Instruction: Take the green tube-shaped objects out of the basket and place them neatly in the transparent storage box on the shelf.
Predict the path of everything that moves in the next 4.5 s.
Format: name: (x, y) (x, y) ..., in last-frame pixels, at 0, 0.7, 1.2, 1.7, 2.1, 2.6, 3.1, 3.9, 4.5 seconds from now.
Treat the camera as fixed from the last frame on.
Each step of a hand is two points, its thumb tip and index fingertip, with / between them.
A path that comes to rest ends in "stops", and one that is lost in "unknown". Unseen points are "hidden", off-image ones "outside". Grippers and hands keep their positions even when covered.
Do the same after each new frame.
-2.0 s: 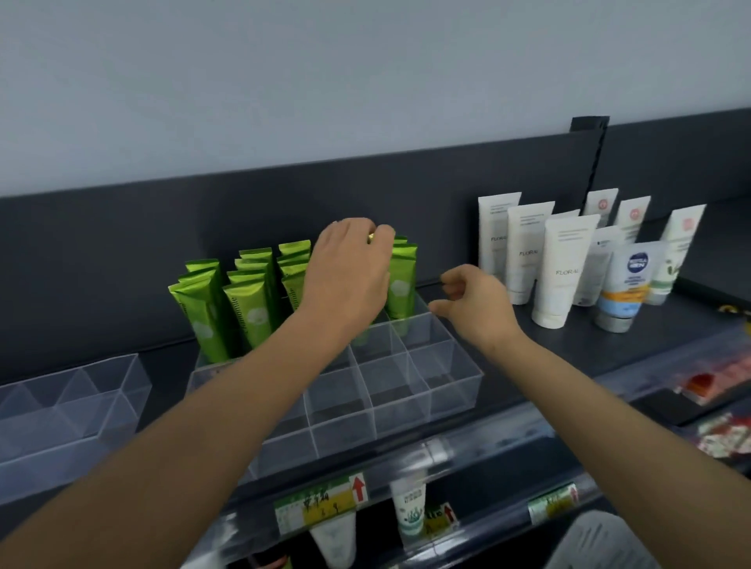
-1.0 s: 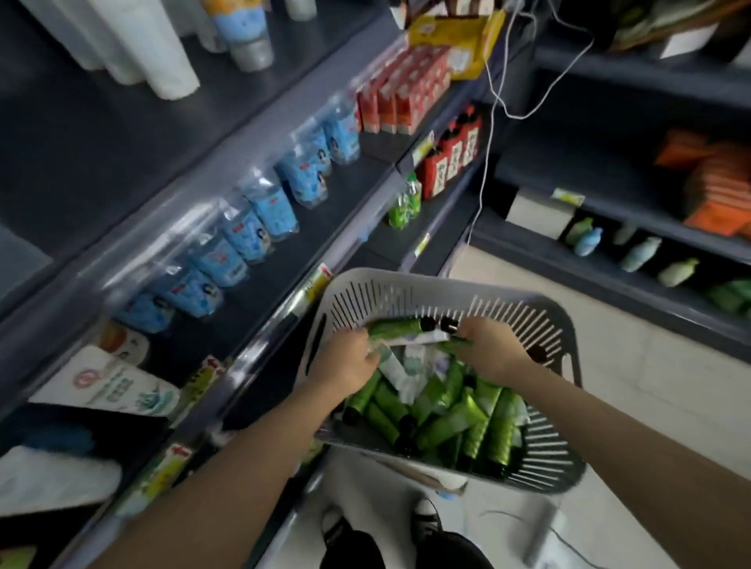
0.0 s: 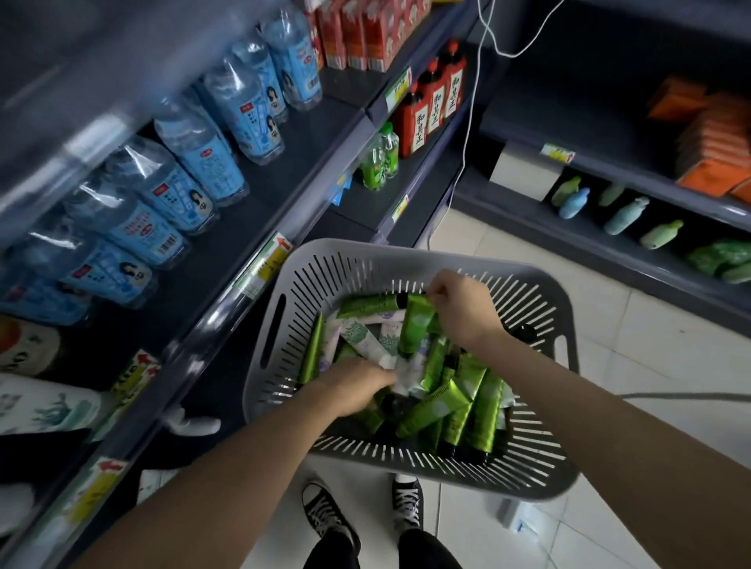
green tube with black cap: (366, 413) (15, 116) hidden hidden hidden hidden hidden hidden hidden
green tube with black cap: (415, 325) outside hidden hidden outside outside stops
green tube with black cap: (370, 305) (370, 305) (370, 305) (370, 305) (370, 305) (370, 305) (370, 305) (370, 305) (386, 308)
left hand: (373, 394)/(390, 386) outside unknown
right hand: (448, 294)/(432, 295) outside unknown

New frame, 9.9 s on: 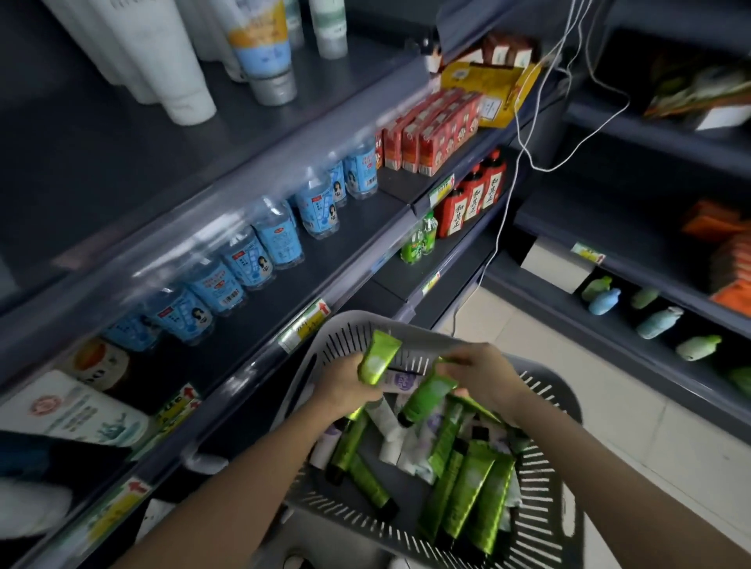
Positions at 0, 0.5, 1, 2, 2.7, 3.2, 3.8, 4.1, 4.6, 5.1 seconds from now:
green tube with black cap: (373, 366) (252, 250) outside outside outside stops
green tube with black cap: (427, 397) (321, 279) outside outside outside stops
green tube with black cap: (349, 443) (349, 443) (349, 443) (349, 443) (349, 443) (349, 443) (356, 426) (370, 433) (335, 383) outside
green tube with black cap: (445, 436) (445, 436) (445, 436) (445, 436) (445, 436) (445, 436) (447, 428) (426, 399) (415, 352) (87, 155)
left hand: (382, 393)/(373, 380) (260, 232)/(245, 270) outside outside (237, 387)/(239, 337) (347, 430)/(331, 430) (353, 439)/(346, 427) (357, 437)/(357, 440) (333, 412)/(337, 383) outside
right hand: (439, 367)/(441, 374) (324, 209)/(333, 230) outside outside (318, 311)/(322, 274) (476, 430)/(477, 424) (449, 441)/(434, 431) (434, 408)/(436, 411) (418, 323)/(423, 334) (35, 71)/(144, 127)

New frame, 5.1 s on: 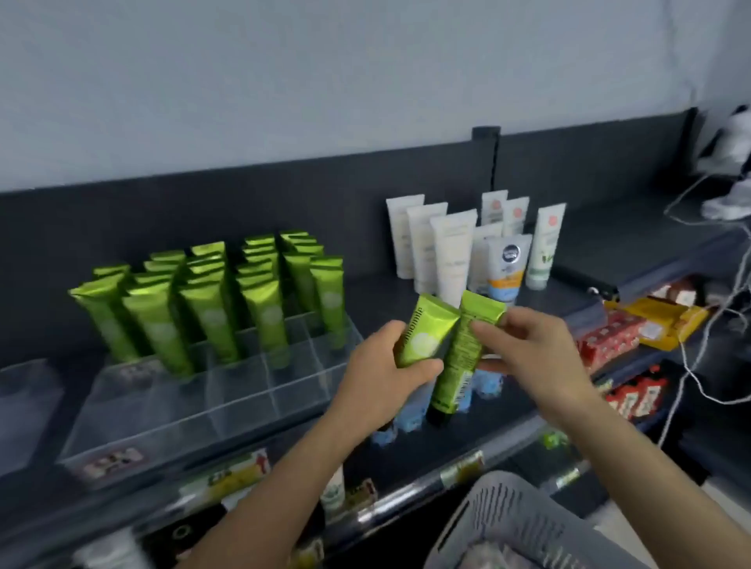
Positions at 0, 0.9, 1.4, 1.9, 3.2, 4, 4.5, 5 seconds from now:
green tube with black cap: (422, 337) (99, 342) (86, 356) (90, 351) stops
green tube with black cap: (466, 350) (166, 311) (156, 342) (158, 355) hidden hidden hidden hidden
green tube with black cap: outside outside outside outside outside outside outside (512, 502)
green tube with black cap: outside outside outside outside outside outside outside (572, 513)
left hand: (440, 359)/(417, 353) (129, 340)/(93, 331) (102, 344)/(15, 300) (95, 342)/(50, 294) (503, 545)/(491, 525) outside outside (501, 485)/(499, 470)
right hand: (472, 323)/(485, 341) (163, 284)/(190, 299) (162, 339)/(118, 287) (134, 332)/(133, 310) outside outside outside (588, 473)/(582, 476)

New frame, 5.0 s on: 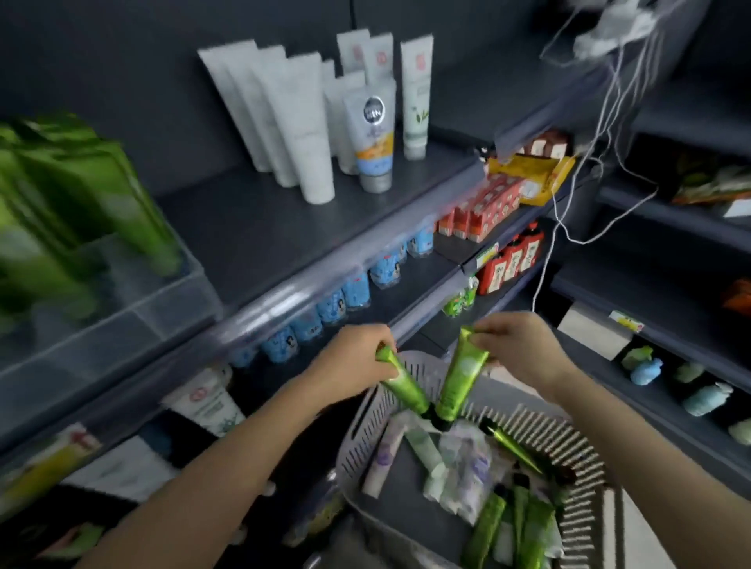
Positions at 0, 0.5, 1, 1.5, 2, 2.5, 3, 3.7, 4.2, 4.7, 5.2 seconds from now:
green tube with black cap: (405, 384) (55, 202) outside outside stops
green tube with black cap: (460, 375) (225, 214) (135, 226) (124, 205) stops
green tube with barcode sticker: (485, 529) (485, 529) (485, 529) (485, 529) (485, 529) (485, 529) (485, 529) (491, 512) (472, 442) (391, 331) (99, 231)
green tube with black cap: (514, 447) (514, 447) (514, 447) (514, 447) (514, 447) (514, 447) (496, 452) (500, 433) (514, 391) (465, 283) (244, 148)
left hand: (395, 370)/(393, 357) (112, 159)/(98, 142) (21, 221)/(6, 215) (48, 230)/outside (359, 344)/(349, 299) (415, 429)/(404, 410) (440, 473)/(433, 463) (482, 567)/(484, 557) (457, 438)/(454, 427) (377, 308)/(381, 309) (54, 171)/(58, 182)
right hand: (473, 336)/(468, 340) (240, 134)/(216, 125) (97, 162)/(88, 159) (124, 163)/(123, 127) (404, 304)/(408, 281) (514, 457)/(511, 449) (514, 473)/(518, 453) (514, 440)/(509, 441) (522, 385)/(525, 386) (472, 261)/(471, 263) (219, 94)/(222, 107)

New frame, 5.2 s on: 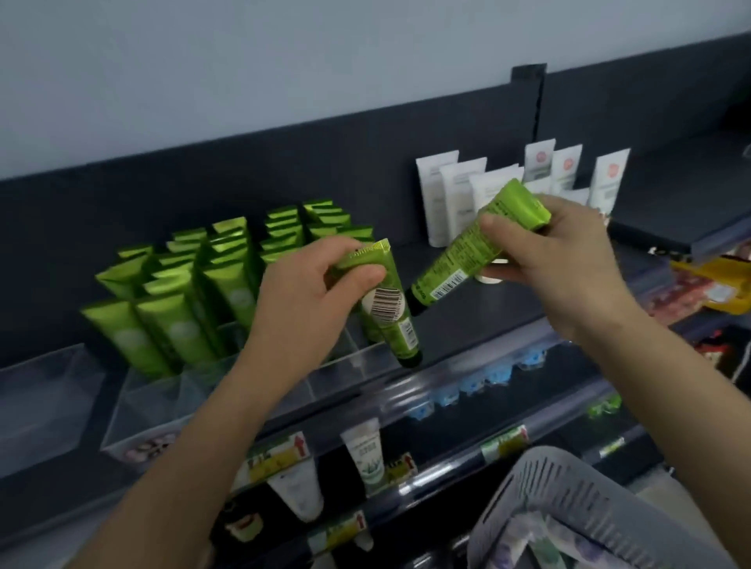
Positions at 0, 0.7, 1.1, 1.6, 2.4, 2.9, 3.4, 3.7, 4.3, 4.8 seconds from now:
green tube with barcode sticker: (386, 303) (313, 310) (312, 314) (309, 335) (303, 329) stops
green tube with black cap: (476, 248) (368, 297) (369, 290) (378, 304) stops
green tube with black cap: outside outside outside outside outside outside outside outside outside (600, 384)
green tube with black cap: outside outside outside outside outside outside outside outside outside (512, 374)
left hand: (379, 262)/(380, 270) (301, 288)/(320, 260) (306, 288)/(331, 246) (336, 319)/(333, 250) (587, 549)/(586, 506) outside outside outside outside (530, 397)/(509, 370)
right hand: (483, 215)/(484, 224) (369, 311)/(369, 290) (360, 319)/(372, 303) (350, 322)/(396, 290) outside outside outside outside outside (603, 315)/(604, 318)

